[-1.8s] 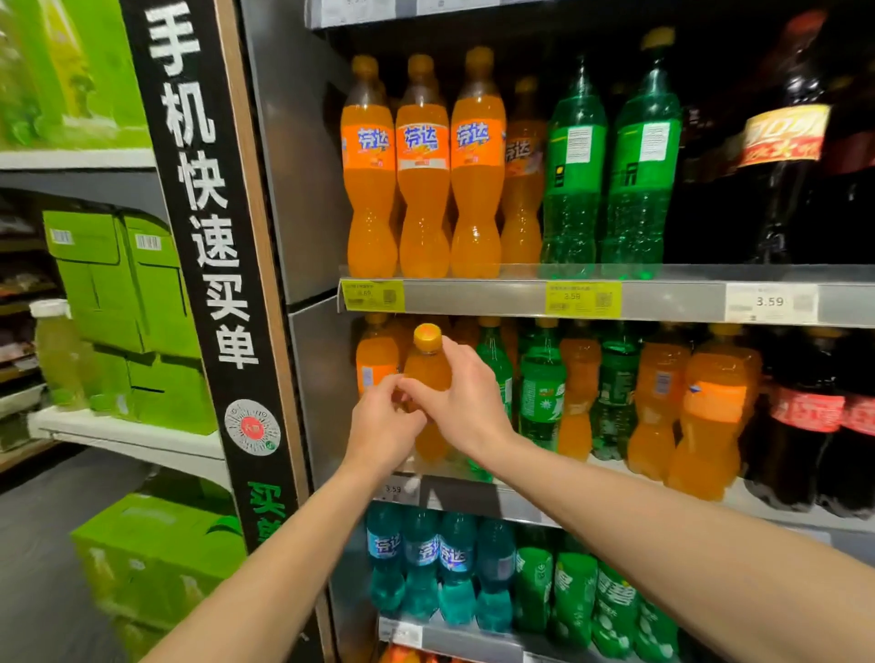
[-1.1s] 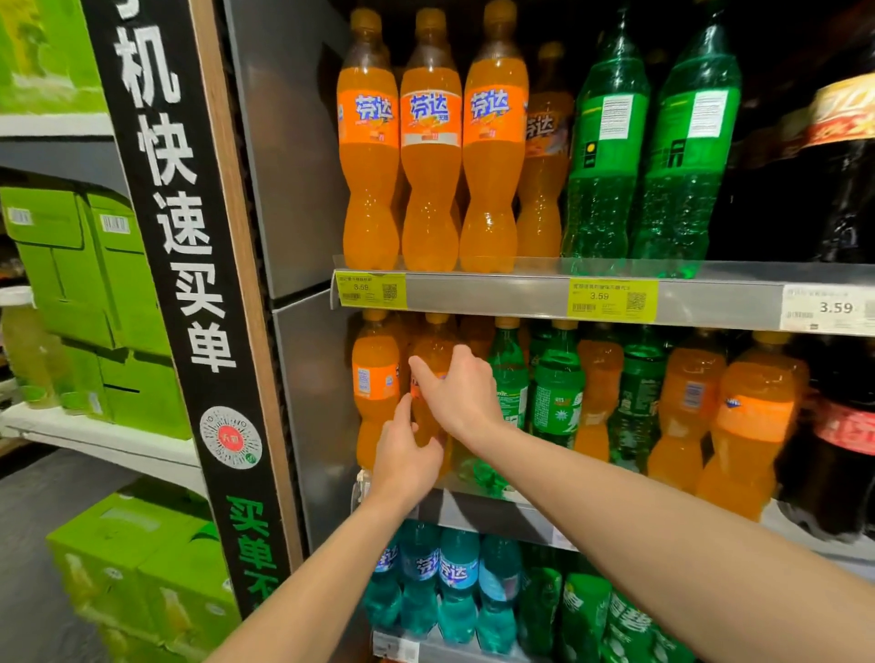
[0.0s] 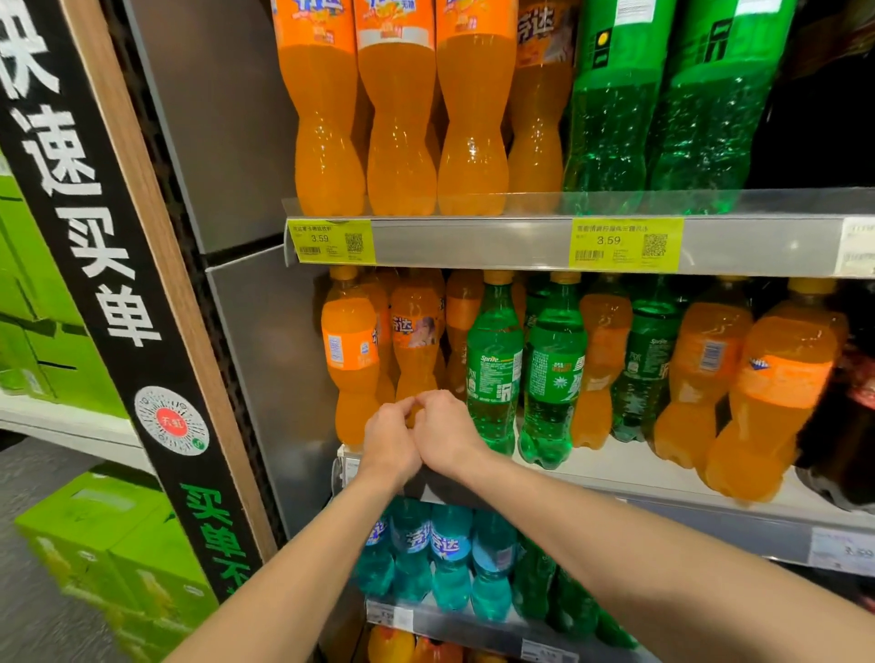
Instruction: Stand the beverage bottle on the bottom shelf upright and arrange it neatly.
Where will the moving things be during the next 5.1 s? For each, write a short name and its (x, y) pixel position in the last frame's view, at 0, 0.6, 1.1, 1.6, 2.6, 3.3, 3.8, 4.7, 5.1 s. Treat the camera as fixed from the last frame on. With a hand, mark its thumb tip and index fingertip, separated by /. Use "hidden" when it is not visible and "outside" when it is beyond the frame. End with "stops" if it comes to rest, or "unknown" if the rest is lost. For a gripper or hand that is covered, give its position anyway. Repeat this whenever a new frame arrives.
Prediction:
orange Fanta bottle with yellow cap: (772, 396) (772, 396) (772, 396) (809, 408) (432, 367) (402, 360) stops
orange Fanta bottle with yellow cap: (599, 364) (599, 364) (599, 364) (599, 364) (599, 364) (599, 364) (599, 364) (685, 381) (755, 395)
green Sprite bottle: (554, 372) (554, 372) (554, 372) (554, 372) (554, 372) (554, 372) (554, 372) (574, 374) (644, 385)
left hand: (422, 416)/(422, 392) (477, 393)/(486, 385) (770, 380)/(774, 385) (810, 414)/(790, 367) (427, 369)/(402, 361) (415, 377)/(422, 378) (586, 343)/(577, 334) (612, 364)/(546, 331) (692, 375)/(605, 325)
right hand: (427, 411)/(415, 405) (520, 407)/(504, 399) (814, 374)/(862, 365) (799, 427)/(840, 410) (422, 389)/(440, 367) (428, 389)/(426, 380) (602, 331)/(617, 357) (675, 351)/(727, 324) (744, 368)/(802, 340)

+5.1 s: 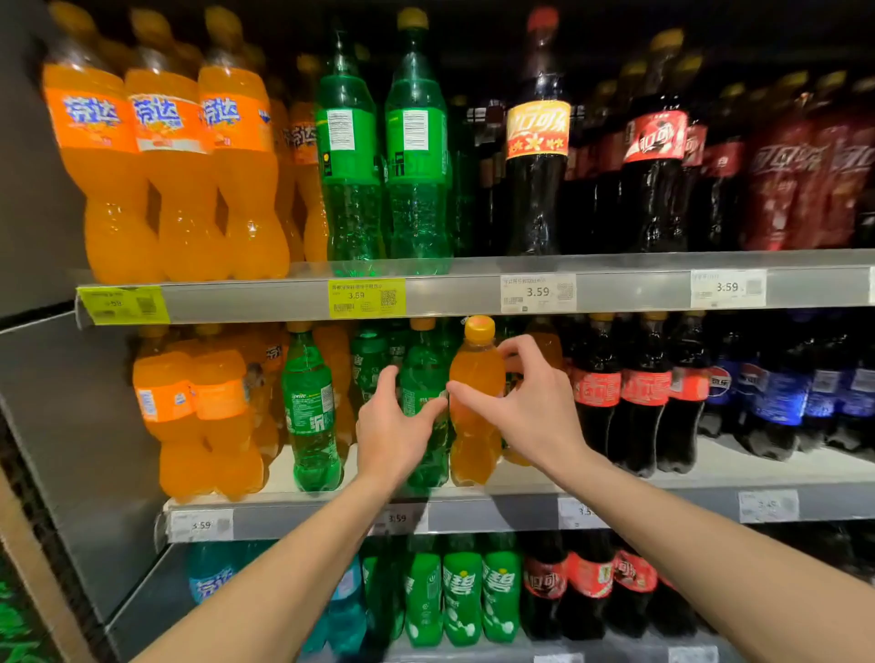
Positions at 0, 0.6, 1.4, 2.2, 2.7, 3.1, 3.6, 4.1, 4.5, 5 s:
orange Fanta bottle with yellow cap: (476, 401) (468, 416) (394, 434) (303, 414) (275, 405) (266, 408) (271, 406) stops
green Sprite bottle: (309, 409) (309, 409) (336, 405) (385, 399) stops
green Sprite bottle: (425, 403) (434, 401) (445, 398) stops
orange Fanta bottle with dark label: hidden hidden (270, 371) (270, 371) (270, 371) (270, 371) (321, 378) (316, 382) (334, 372) (336, 372)
left hand: (446, 391)/(392, 358) (437, 396)/(410, 361) (356, 407)/(325, 390) (271, 412)/(288, 405) (282, 440)/(259, 421) (289, 421)/(248, 413) (290, 432)/(249, 421) (292, 431)/(253, 411) (294, 434)/(256, 422) (291, 441)/(261, 433)
right hand: (450, 381)/(492, 358) (438, 383)/(480, 361) (367, 395)/(406, 371) (268, 392)/(315, 356) (229, 383)/(286, 356) (311, 369)/(295, 393) (325, 426)/(337, 422) (313, 426)/(320, 431) (311, 434)/(312, 420) (336, 437)/(333, 428)

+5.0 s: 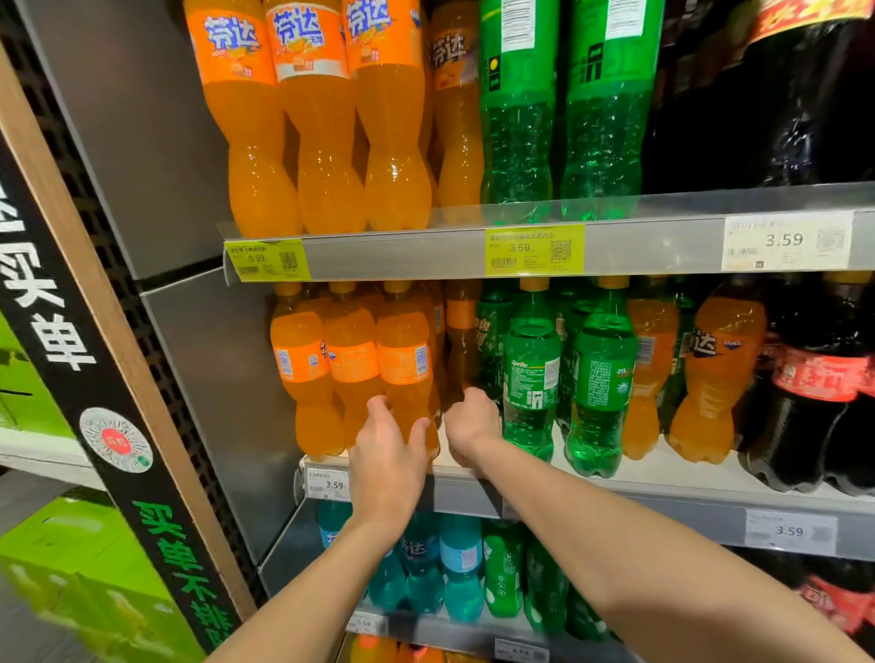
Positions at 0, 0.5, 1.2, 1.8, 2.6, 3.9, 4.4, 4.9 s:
orange Fanta bottle with yellow cap: (649, 369) (649, 369) (649, 369) (698, 385) (483, 390) (460, 373) stops
green Sprite bottle: (530, 372) (530, 372) (530, 372) (530, 372) (530, 372) (535, 373) (553, 375) (628, 376)
green Sprite bottle: (602, 377) (602, 377) (602, 377) (602, 377) (602, 377) (601, 383) (657, 376) (681, 377)
left hand: (423, 412)/(392, 401) (435, 406)/(405, 405) (659, 357)/(650, 346) (627, 370)/(604, 348) (461, 426)/(459, 405) (564, 422)/(516, 391) (568, 410)/(517, 374) (624, 407)/(586, 373)
right hand: (462, 408)/(456, 397) (464, 409)/(456, 387) (673, 342)/(690, 336) (685, 357)/(721, 346) (440, 365)/(470, 353) (565, 317)/(599, 318) (626, 365)/(684, 372) (653, 384)/(707, 366)

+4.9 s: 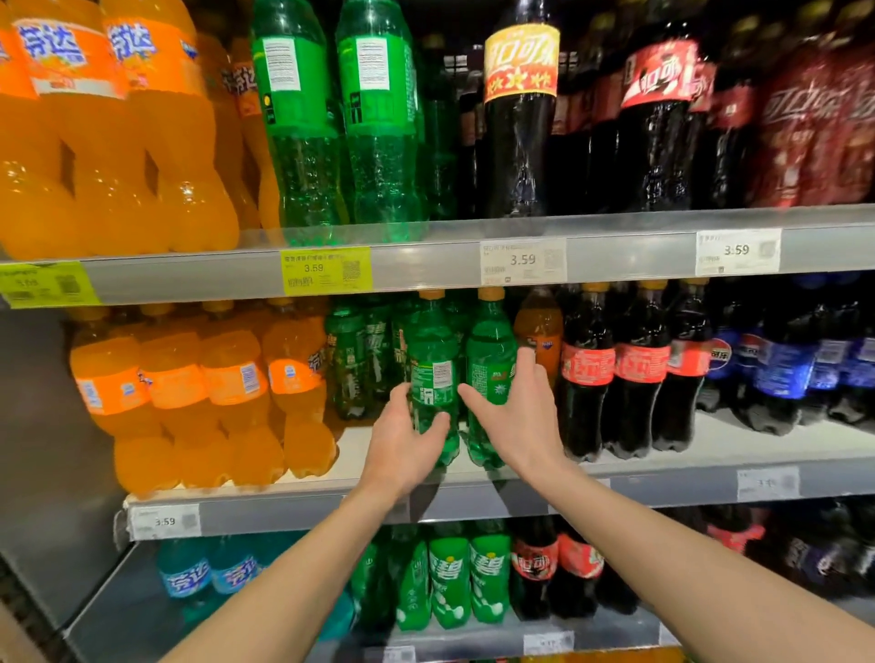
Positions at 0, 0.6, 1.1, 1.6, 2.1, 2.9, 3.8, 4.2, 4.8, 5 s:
orange Fanta bottle with yellow cap: (299, 388) (299, 388) (299, 388) (299, 388) (299, 388) (299, 388) (299, 386) (301, 380) (306, 371) (310, 368)
orange Fanta bottle with blue cap: (540, 349) (540, 349) (540, 349) (540, 349) (540, 379) (557, 380) (363, 399) (340, 395) (363, 387) (355, 388)
left hand: (443, 407)/(417, 379) (385, 396)/(376, 404) (388, 400)/(387, 414) (398, 386)/(398, 399) (500, 335)/(470, 310) (503, 335)/(489, 336) (325, 435)/(295, 427) (322, 435)/(289, 416) (322, 435)/(300, 413) (331, 419)/(306, 401)
right hand: (463, 384)/(507, 365) (437, 401)/(446, 385) (429, 423)/(436, 414) (474, 400)/(477, 399) (532, 328)/(538, 330) (545, 310)/(562, 315) (341, 340)/(366, 323) (307, 326)/(339, 327) (324, 379)/(371, 366) (318, 387)/(363, 365)

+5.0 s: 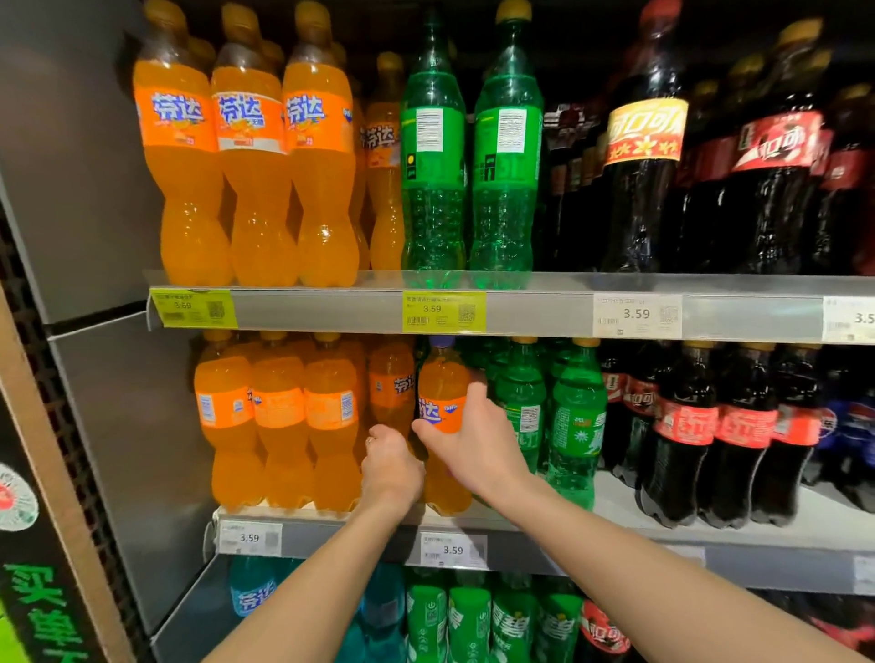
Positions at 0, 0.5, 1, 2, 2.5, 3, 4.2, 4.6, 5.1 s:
orange Fanta bottle with blue cap: (446, 424) (447, 421) (399, 417) stops
green Sprite bottle: (521, 413) (521, 413) (521, 413) (521, 421) (461, 419) (456, 415) (459, 416) stops
green Sprite bottle: (576, 422) (576, 422) (576, 422) (576, 422) (576, 422) (576, 422) (576, 422) (586, 425) (542, 423)
left hand: (411, 451)/(386, 431) (401, 452)/(389, 425) (384, 458)/(389, 458) (541, 452)/(502, 422) (476, 445)/(448, 427) (470, 444)/(439, 422) (474, 458)/(434, 433) (573, 443)/(549, 425) (533, 462)/(520, 437)
right hand: (412, 420)/(454, 402) (422, 451)/(455, 423) (379, 451)/(404, 436) (552, 406)/(551, 416) (505, 450)/(512, 426) (482, 445)/(507, 441) (503, 442)/(507, 441) (588, 404)/(606, 421) (538, 444)/(564, 442)

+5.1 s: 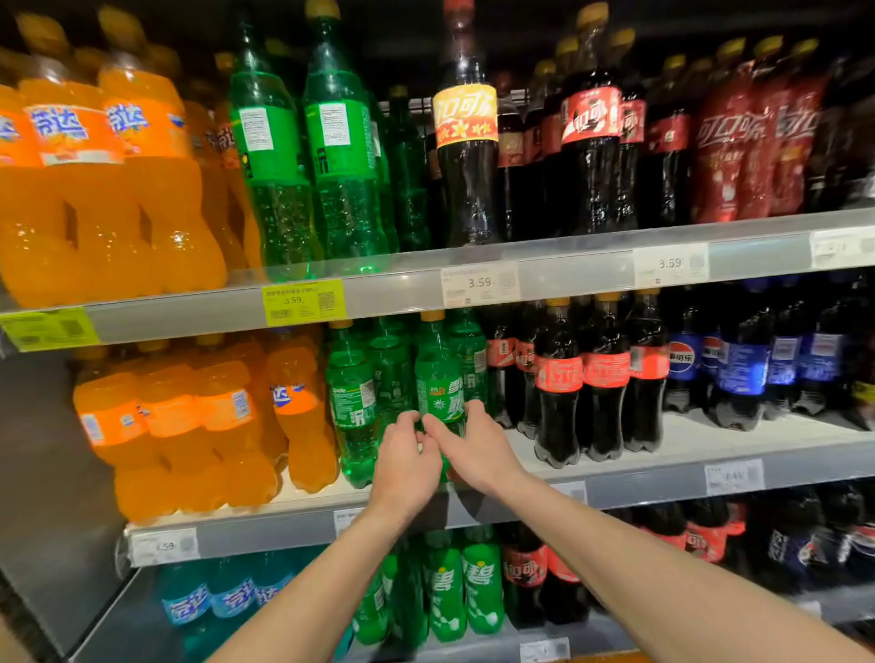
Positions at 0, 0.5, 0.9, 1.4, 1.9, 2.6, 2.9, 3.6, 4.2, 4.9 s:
green Sprite bottle: (439, 394) (395, 398) stops
green Sprite bottle: (469, 369) (469, 369) (469, 369) (469, 367) (447, 375) (433, 381) stops
Coca-Cola bottle with red label: (559, 383) (559, 383) (559, 383) (559, 383) (559, 383) (559, 383) (559, 383) (544, 382) (509, 387) (506, 389)
Coca-Cola bottle with red label: (604, 377) (604, 377) (604, 377) (604, 377) (604, 377) (604, 377) (604, 377) (606, 375) (565, 383) (568, 380)
left hand: (426, 430)/(418, 409) (362, 434)/(335, 421) (414, 423)/(409, 424) (457, 403)/(461, 436) (450, 418)/(458, 443) (450, 414)/(457, 441) (492, 414)/(495, 437) (569, 403)/(536, 384) (530, 409)/(501, 393) (527, 409)/(501, 391)
right hand: (428, 413)/(461, 408) (377, 414)/(417, 404) (426, 401)/(446, 403) (460, 408)/(485, 417) (455, 424)/(472, 423) (456, 422)/(459, 408) (503, 393)/(506, 402) (596, 387)/(623, 382) (551, 403)/(578, 388) (556, 397)/(571, 383)

